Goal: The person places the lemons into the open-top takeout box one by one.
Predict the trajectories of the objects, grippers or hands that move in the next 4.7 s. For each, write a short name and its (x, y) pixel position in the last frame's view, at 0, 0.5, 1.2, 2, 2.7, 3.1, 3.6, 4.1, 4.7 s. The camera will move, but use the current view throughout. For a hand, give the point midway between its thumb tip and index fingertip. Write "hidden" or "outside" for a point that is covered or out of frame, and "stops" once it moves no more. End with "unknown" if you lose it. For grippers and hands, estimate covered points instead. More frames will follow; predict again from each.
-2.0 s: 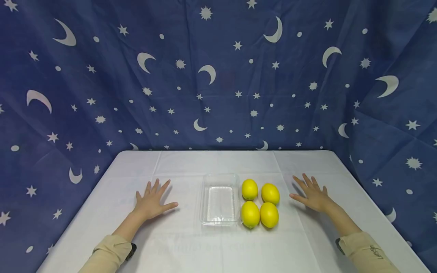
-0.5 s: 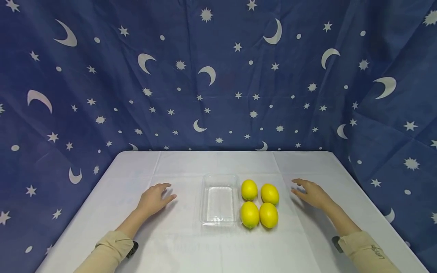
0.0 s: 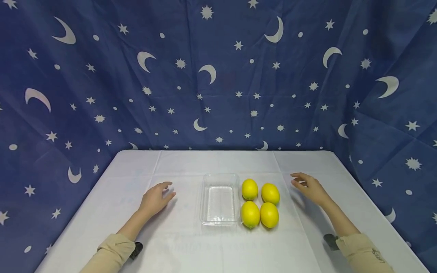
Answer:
yellow lemon: (270, 215) (270, 215) (270, 215) (270, 215) (269, 218) (269, 219) (271, 216) (268, 209) (252, 202)
left hand: (172, 188) (181, 187) (194, 198) (202, 207) stops
right hand: (290, 179) (286, 183) (278, 195) (268, 209) (266, 212) (266, 214) (268, 210) (265, 202) (250, 195)

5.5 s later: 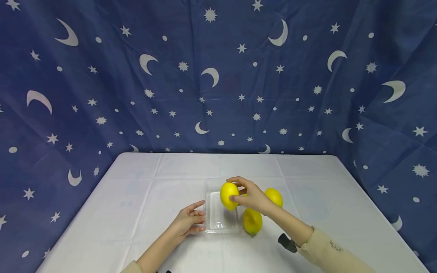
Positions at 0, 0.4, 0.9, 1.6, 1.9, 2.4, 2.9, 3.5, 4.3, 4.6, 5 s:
yellow lemon: (229, 196) (223, 188) (220, 192) (217, 197) stops
right hand: (227, 190) (220, 183) (216, 186) (212, 192) (210, 192) (211, 189) (216, 187) (221, 188) (238, 199) (246, 203) (253, 205)

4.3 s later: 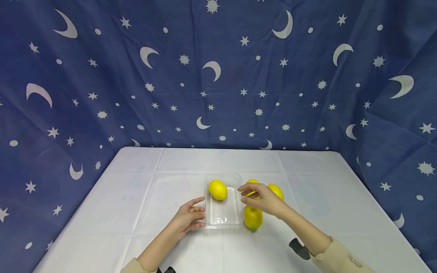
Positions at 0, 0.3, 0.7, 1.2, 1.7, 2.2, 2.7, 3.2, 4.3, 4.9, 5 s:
yellow lemon: (253, 217) (253, 217) (253, 217) (253, 217) (253, 218) (254, 219) (254, 220) (255, 219) (261, 214) (258, 207) (257, 206)
right hand: (239, 196) (247, 199) (253, 201) (251, 208) (250, 210) (252, 211) (251, 213) (252, 212) (258, 206) (256, 199) (255, 197)

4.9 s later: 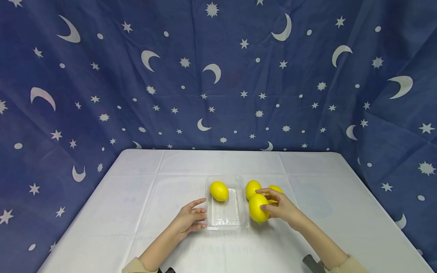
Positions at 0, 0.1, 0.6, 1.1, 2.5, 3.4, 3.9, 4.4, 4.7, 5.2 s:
yellow lemon: (259, 208) (258, 207) (249, 200) (242, 195) (233, 188) stops
right hand: (257, 200) (256, 198) (247, 192) (240, 187) (228, 182) (226, 187) (226, 187) (226, 186) (227, 185) (230, 183)

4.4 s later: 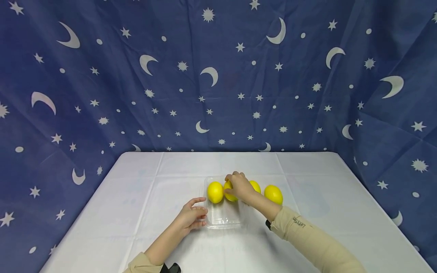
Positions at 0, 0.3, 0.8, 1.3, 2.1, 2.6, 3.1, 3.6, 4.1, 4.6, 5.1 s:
right hand: (225, 186) (225, 185) (228, 184) (232, 183) (247, 185) (260, 186) (269, 182) (273, 182) (273, 184) (270, 188) (269, 189)

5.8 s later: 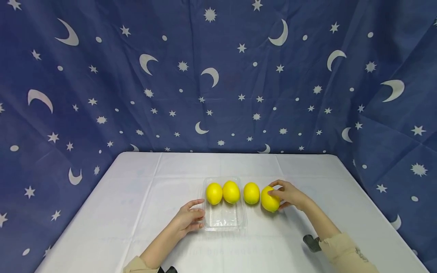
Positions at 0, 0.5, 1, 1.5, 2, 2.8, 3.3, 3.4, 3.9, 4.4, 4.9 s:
yellow lemon: (270, 199) (265, 198) (255, 200) (243, 202) (232, 204) (223, 208) (219, 209) (219, 210) (216, 214) stops
right hand: (268, 191) (262, 190) (252, 190) (240, 193) (230, 195) (220, 199) (216, 201) (216, 202) (214, 206) stops

